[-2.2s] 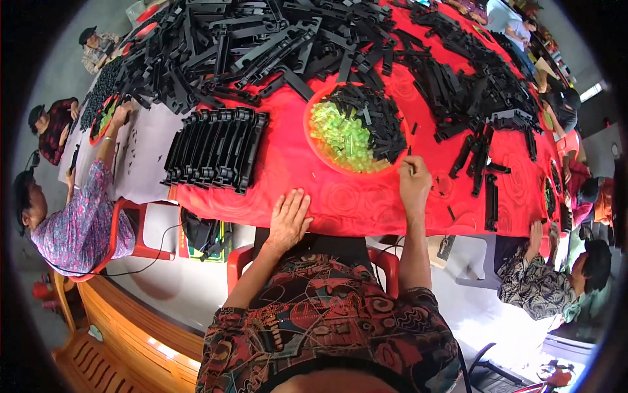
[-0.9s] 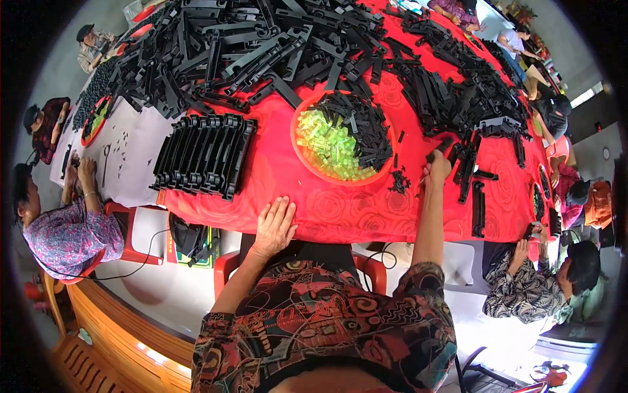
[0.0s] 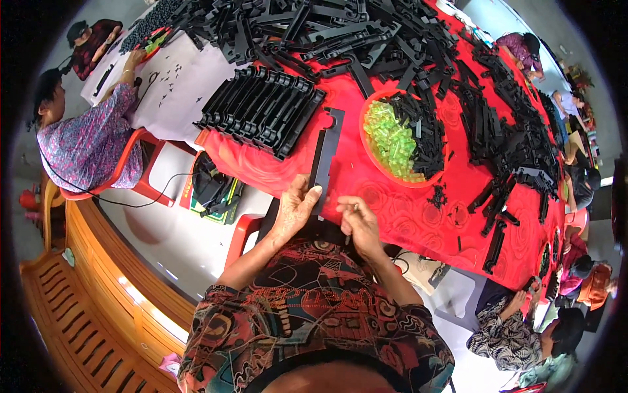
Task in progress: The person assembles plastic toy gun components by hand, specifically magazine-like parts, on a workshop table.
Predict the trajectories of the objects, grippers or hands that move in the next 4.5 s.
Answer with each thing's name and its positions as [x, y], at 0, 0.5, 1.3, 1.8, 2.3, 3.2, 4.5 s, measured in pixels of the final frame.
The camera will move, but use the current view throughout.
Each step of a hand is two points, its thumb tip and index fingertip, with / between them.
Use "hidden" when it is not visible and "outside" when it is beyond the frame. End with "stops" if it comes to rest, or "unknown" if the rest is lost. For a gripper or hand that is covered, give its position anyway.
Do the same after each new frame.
long black plastic housing: [325, 160] [319, 171] [301, 182] [309, 178] [311, 178] [308, 179] [311, 175]
thin metal pressing tool: [347, 238] hidden hidden [329, 176] [330, 181] [321, 181] hidden
left hand: [319, 189]/[321, 181] [313, 195]/[302, 182] [308, 205]/[298, 184] [310, 207]/[312, 185] stops
right hand: [348, 208]/[342, 200] [385, 153]/[388, 145] [326, 171]/[321, 166] [323, 175]/[322, 167] [331, 183]/[324, 176] [342, 145]/[324, 148] [328, 158]/[314, 167]

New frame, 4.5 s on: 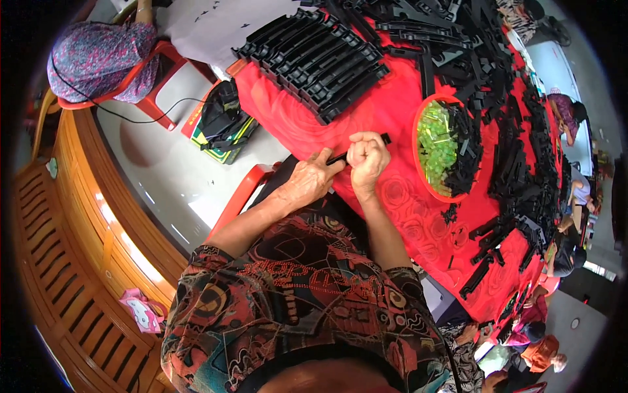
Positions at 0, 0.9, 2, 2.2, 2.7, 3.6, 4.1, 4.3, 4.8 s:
long black plastic housing: [355, 152] [372, 158] [368, 167] [365, 167] [362, 167] [359, 159] [365, 147] stops
small translucent green vial: hidden hidden [375, 158] [374, 157] [371, 155] [369, 155] [361, 153] [359, 152] [356, 155]
thin metal pressing tool: hidden [388, 183] [386, 180] [384, 177] [388, 174] [395, 167] [399, 168] [405, 173] [419, 160]
left hand: [329, 177]/[341, 163] [346, 186]/[354, 168] [346, 167]/[361, 172] [348, 167]/[361, 171] [353, 168]/[366, 168] [356, 182]/[361, 165] [350, 185]/[358, 162] [337, 175]/[350, 155] [332, 180]/[347, 160]
right hand: [372, 139]/[354, 143] [419, 154]/[412, 144] [392, 157]/[387, 157] [389, 155]/[383, 160] [387, 153]/[381, 161] [380, 151]/[382, 147] [388, 152]/[388, 150] [397, 156]/[396, 155] [448, 136]/[449, 133]

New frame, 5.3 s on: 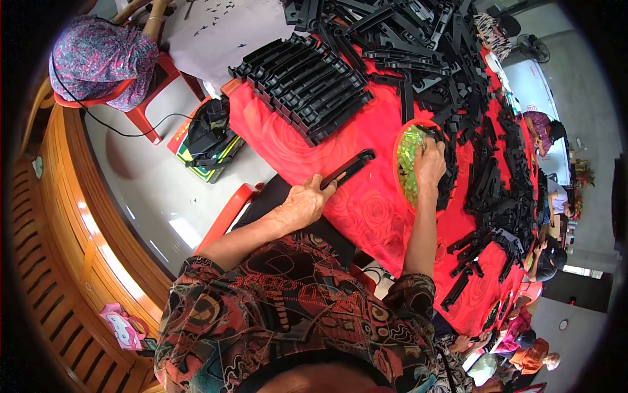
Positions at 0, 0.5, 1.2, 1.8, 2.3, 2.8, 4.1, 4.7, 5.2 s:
small flat black cover strip: hidden hidden [437, 134] [353, 190] [349, 190] [352, 170] [359, 155] [341, 158] [336, 155]
thin metal pressing tool: [409, 171] [418, 162] [418, 162] [375, 212] [383, 197] [381, 172] [351, 176] [343, 178] [339, 178]
left hand: [317, 201]/[333, 180] [318, 200]/[332, 180] [337, 199]/[339, 171] [344, 192]/[344, 199] [338, 197]/[335, 197] [320, 203]/[326, 186] [314, 200]/[333, 179] stops
right hand: [422, 147]/[427, 142] [431, 147]/[435, 142] [428, 130]/[432, 129] [367, 190]/[367, 181] [362, 187]/[366, 187] [363, 166]/[363, 166] [375, 150]/[372, 156] [356, 152]/[355, 159] [350, 152]/[349, 157]

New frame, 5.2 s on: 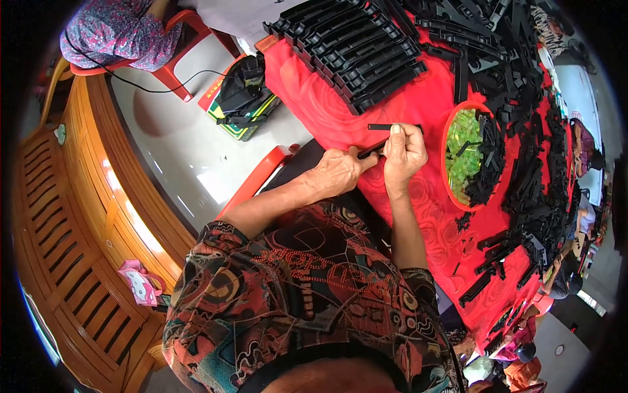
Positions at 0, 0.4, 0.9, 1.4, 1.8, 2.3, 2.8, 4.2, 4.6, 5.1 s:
small flat black cover strip: [380, 127] [384, 124] [397, 140] [382, 146] [381, 146] [379, 148] [385, 149] stops
left hand: [353, 169]/[372, 156] [353, 171]/[371, 155] [353, 172]/[364, 155] [352, 173]/[360, 157] [353, 173]/[360, 157] [351, 172]/[366, 155] [349, 173]/[376, 150] [355, 171]/[378, 146] [353, 170]/[373, 149] [354, 169]/[373, 150]
right hand: [396, 126]/[394, 130] [400, 123]/[397, 127] [410, 133]/[409, 137] [391, 138]/[392, 142] [390, 137]/[392, 143] [391, 137]/[395, 146] [395, 142]/[399, 149] [386, 143]/[403, 139] [389, 145]/[402, 144] [389, 145]/[401, 144]

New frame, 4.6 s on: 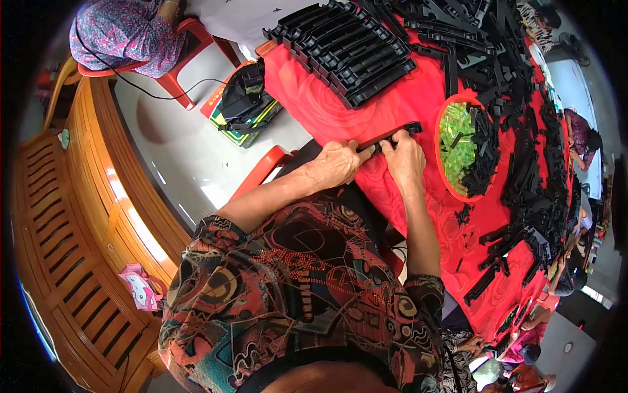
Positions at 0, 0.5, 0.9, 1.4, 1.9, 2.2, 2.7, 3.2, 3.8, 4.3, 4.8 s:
small flat black cover strip: [381, 146] [380, 147] [378, 145] [381, 143] [392, 139] [394, 137] [388, 142] stops
thin metal pressing tool: hidden hidden hidden hidden hidden hidden [405, 149] [392, 142] stops
left hand: [351, 167]/[370, 146] [352, 166]/[370, 147] [353, 164]/[372, 145] [355, 158]/[378, 142] [365, 155]/[375, 143] [364, 156]/[380, 140] [354, 166]/[377, 144] stops
right hand: [385, 141]/[398, 141] [385, 142]/[397, 141] [383, 139]/[398, 140] [384, 137]/[395, 138] [405, 136]/[403, 134] [414, 138]/[412, 136] [443, 128]/[433, 121] [427, 116]/[415, 113] [430, 119]/[418, 116] [428, 116]/[415, 113] [422, 108]/[412, 106]

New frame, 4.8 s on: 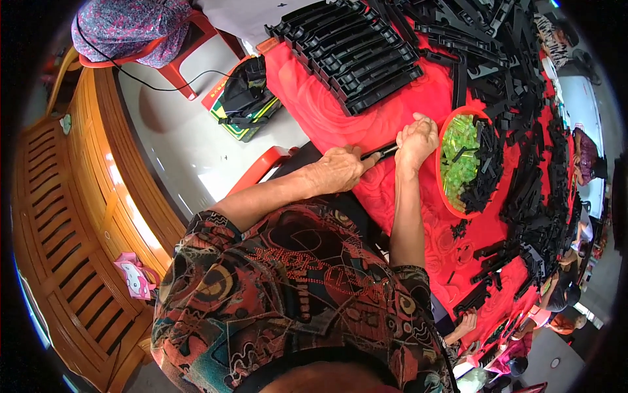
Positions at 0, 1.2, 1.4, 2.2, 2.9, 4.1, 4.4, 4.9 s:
right hand: [426, 118]/[416, 115] [421, 131]/[409, 127] [417, 132]/[406, 128] [436, 131]/[425, 125] [429, 126]/[418, 123] [440, 132]/[429, 126] [434, 129]/[424, 124] [431, 126]/[421, 123]

